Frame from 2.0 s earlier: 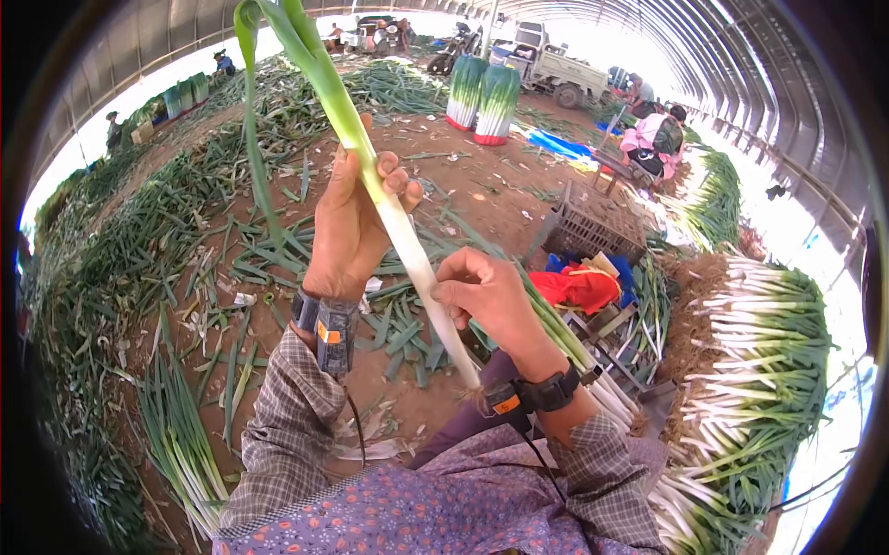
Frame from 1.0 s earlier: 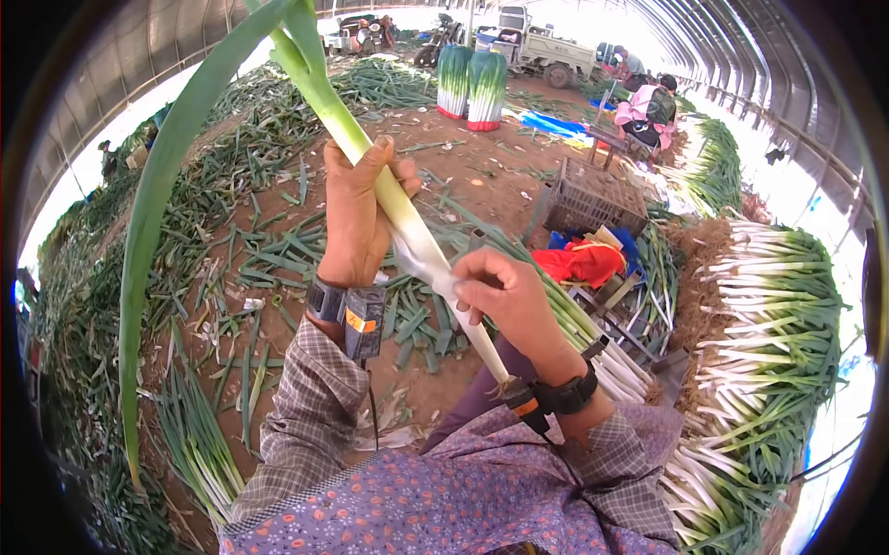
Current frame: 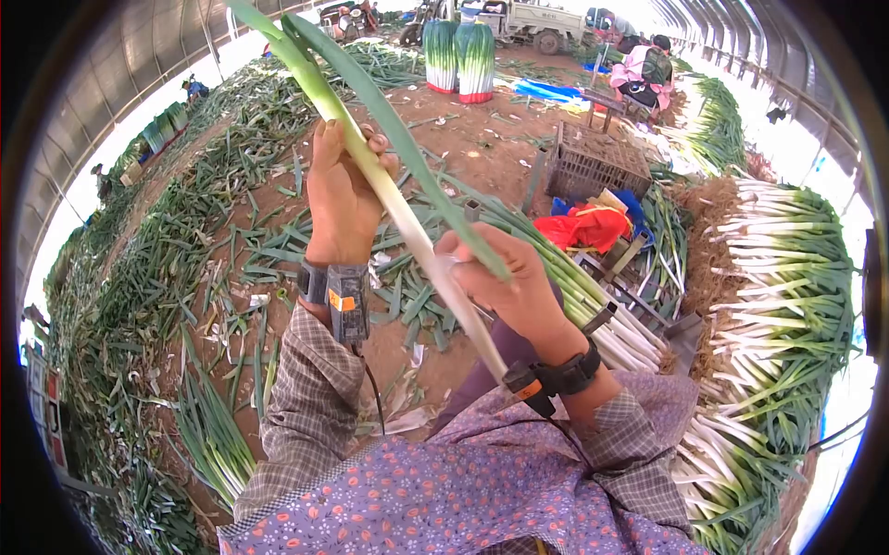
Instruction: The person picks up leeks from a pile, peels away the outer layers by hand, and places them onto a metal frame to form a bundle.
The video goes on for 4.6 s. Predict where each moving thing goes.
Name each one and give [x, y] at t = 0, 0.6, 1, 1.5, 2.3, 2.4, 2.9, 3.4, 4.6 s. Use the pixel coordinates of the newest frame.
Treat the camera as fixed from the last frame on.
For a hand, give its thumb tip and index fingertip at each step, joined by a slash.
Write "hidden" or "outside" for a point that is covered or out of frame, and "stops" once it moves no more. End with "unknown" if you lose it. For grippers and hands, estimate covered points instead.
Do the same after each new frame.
leek with a long drooping leaf: [364, 155] [315, 168] [354, 158] [423, 168] [448, 150] [446, 145] [566, 208] [576, 238] [594, 256]
left hand: [333, 124]/[347, 121] [299, 136]/[290, 133] [319, 129]/[324, 113] [406, 146]/[426, 112] [458, 123]/[456, 122] [456, 119]/[453, 123] [586, 211]/[570, 205] [563, 211]/[570, 222] [588, 254]/[600, 242]
right hand: [461, 268]/[461, 264] [651, 236]/[650, 231] [463, 283]/[471, 265] [495, 303]/[499, 299] [571, 286]/[583, 283] [621, 294]/[632, 290] [643, 332]/[660, 302] [648, 306]/[650, 289] [639, 305]/[638, 291]

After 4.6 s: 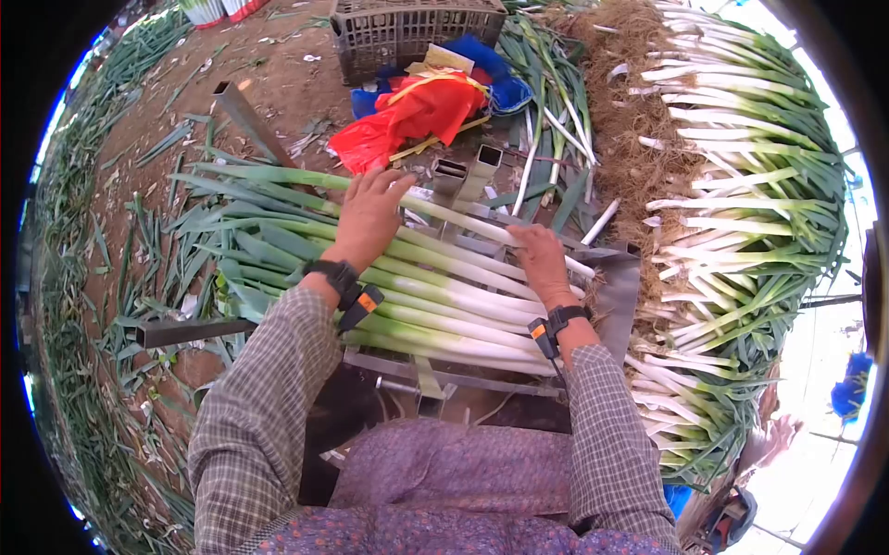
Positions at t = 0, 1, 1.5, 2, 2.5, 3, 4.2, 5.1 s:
leek with a long drooping leaf: [410, 203] [406, 232] [410, 235] stops
left hand: [394, 210]/[409, 180] [393, 228]/[391, 218] [396, 233]/[397, 221] [398, 231]/[396, 219] [396, 229]/[393, 219] [397, 227]/[394, 216] [396, 228]/[394, 216] [396, 232]/[396, 224]
right hand: [520, 253]/[514, 229] [517, 275]/[523, 261] [502, 278]/[518, 254] [510, 279]/[522, 259] [609, 364]/[617, 349] [610, 358]/[612, 350] [611, 362]/[611, 353] [622, 341]/[621, 338]

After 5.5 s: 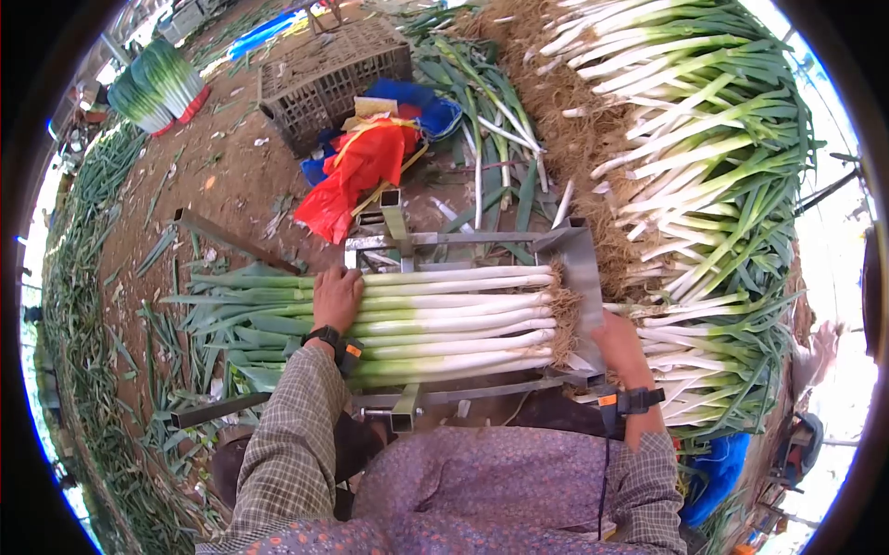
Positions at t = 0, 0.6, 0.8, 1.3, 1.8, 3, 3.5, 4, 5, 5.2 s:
leek with a curved white stalk: hidden hidden hidden hidden hidden hidden hidden hidden [745, 443] [722, 485]
right hand: [593, 321]/[595, 324] [602, 322]/[602, 315] [603, 323]/[603, 316] [600, 324]/[601, 317] [599, 324]/[601, 317] [598, 322]/[599, 314] [625, 317]/[628, 301] [659, 474]/[650, 475] [722, 473]/[720, 464] outside/[686, 550]

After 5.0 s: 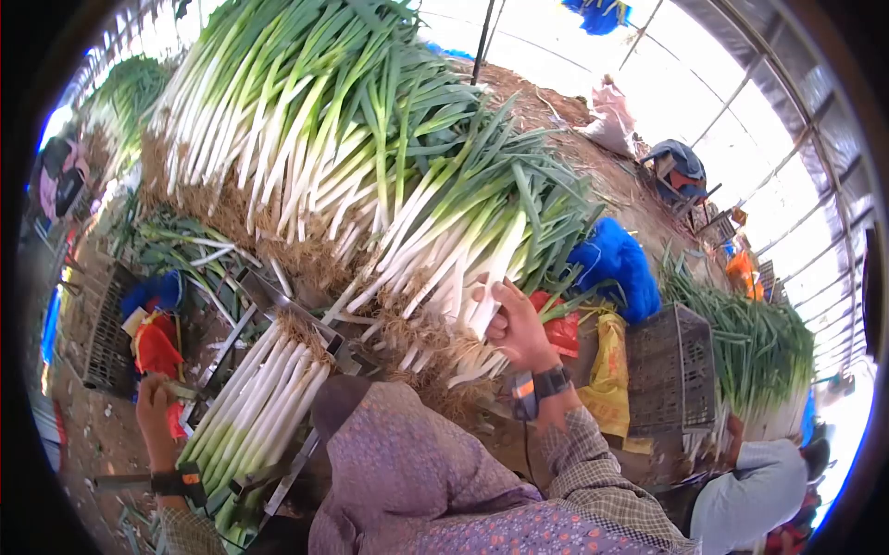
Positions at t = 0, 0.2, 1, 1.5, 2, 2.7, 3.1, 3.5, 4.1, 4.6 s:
leek with a curved white stalk: [511, 243] [470, 304] hidden [83, 382] [202, 417] [187, 427] [212, 413] [217, 405] stops
left hand: [161, 390]/[164, 380] [326, 363]/[336, 322] unknown
right hand: [491, 290]/[485, 286] [406, 451]/[395, 406] [442, 503]/[442, 491] [307, 536]/[267, 498] [340, 425]/[294, 408] [222, 368]/[212, 362] [245, 357]/[237, 353] [248, 359]/[242, 352] [398, 267]/[396, 263] [391, 237]/[397, 230]

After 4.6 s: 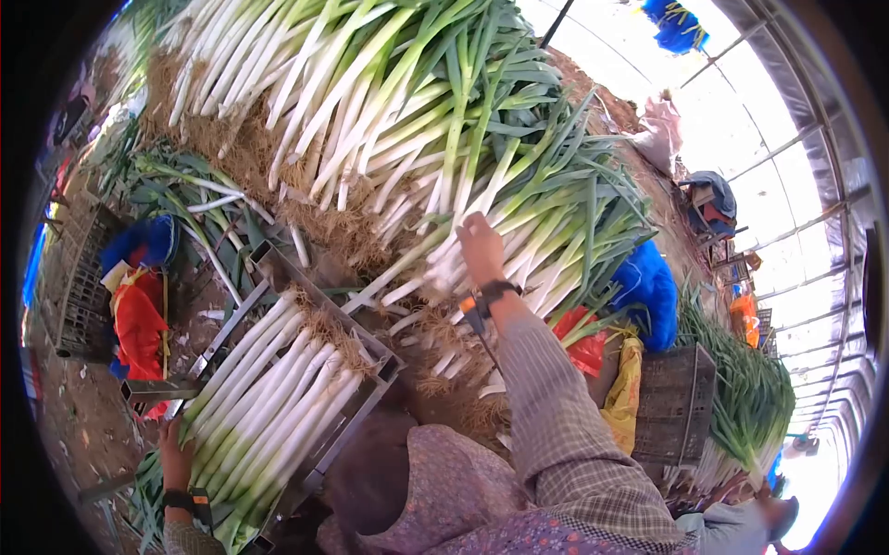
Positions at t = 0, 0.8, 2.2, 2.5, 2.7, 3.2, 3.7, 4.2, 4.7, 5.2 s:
short leafless leek: hidden [630, 379] [663, 414] [618, 368] [570, 358] [574, 332] hidden hidden hidden hidden
thick leek with broad leaves: hidden hidden hidden hidden hidden [562, 274] [705, 315] hidden hidden hidden
left hand: [184, 442]/[176, 418] [640, 356]/[608, 333] [658, 404]/[645, 393] [570, 426]/[557, 397] [559, 430]/[551, 402] [558, 433]/[542, 404] [514, 505]/[527, 487] unknown
right hand: [461, 230]/[468, 222] [627, 383]/[611, 366] [607, 478]/[602, 443] [594, 392]/[598, 378] [555, 365]/[557, 357] [544, 289]/[555, 289] [703, 305]/[700, 309] unknown

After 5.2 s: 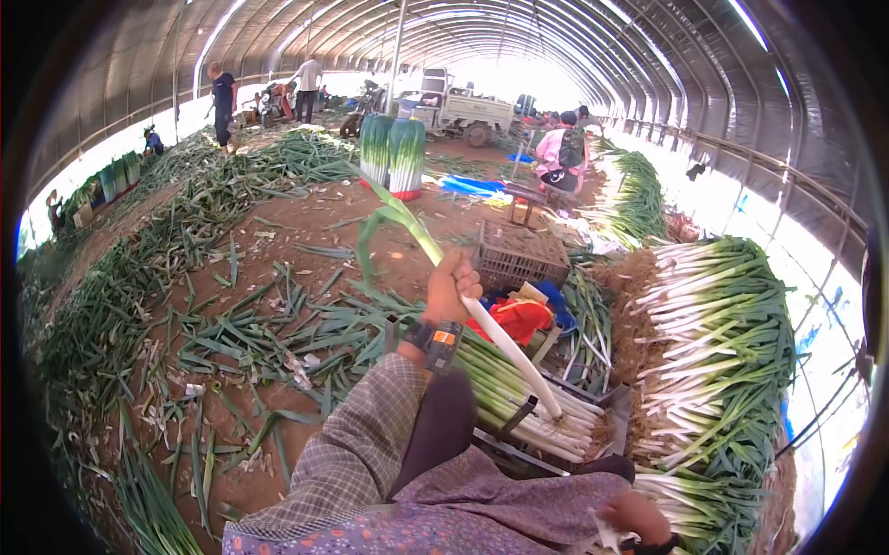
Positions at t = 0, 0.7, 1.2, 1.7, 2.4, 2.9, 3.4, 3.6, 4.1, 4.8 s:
thick leek with broad leaves: [447, 271] [555, 356] [555, 313] [490, 297] [504, 319] [530, 366] [520, 361] [515, 364] [509, 359] [507, 361]
left hand: [455, 250]/[461, 255] [478, 304]/[508, 305] [418, 230]/[436, 235] [487, 338]/[485, 338] [508, 368]/[510, 358] [503, 370]/[505, 360] [501, 368]/[504, 360] [500, 370]/[502, 366] [511, 365]/[513, 357] [524, 367]/[522, 364]
right hand: [601, 513]/[610, 514] [634, 430]/[632, 405] [650, 366]/[648, 345] [552, 329]/[551, 313] [561, 360]/[561, 347] [553, 383]/[553, 378] [570, 389]/[572, 384] [568, 394]/[570, 392] [566, 396]/[570, 390] [564, 401]/[568, 397]

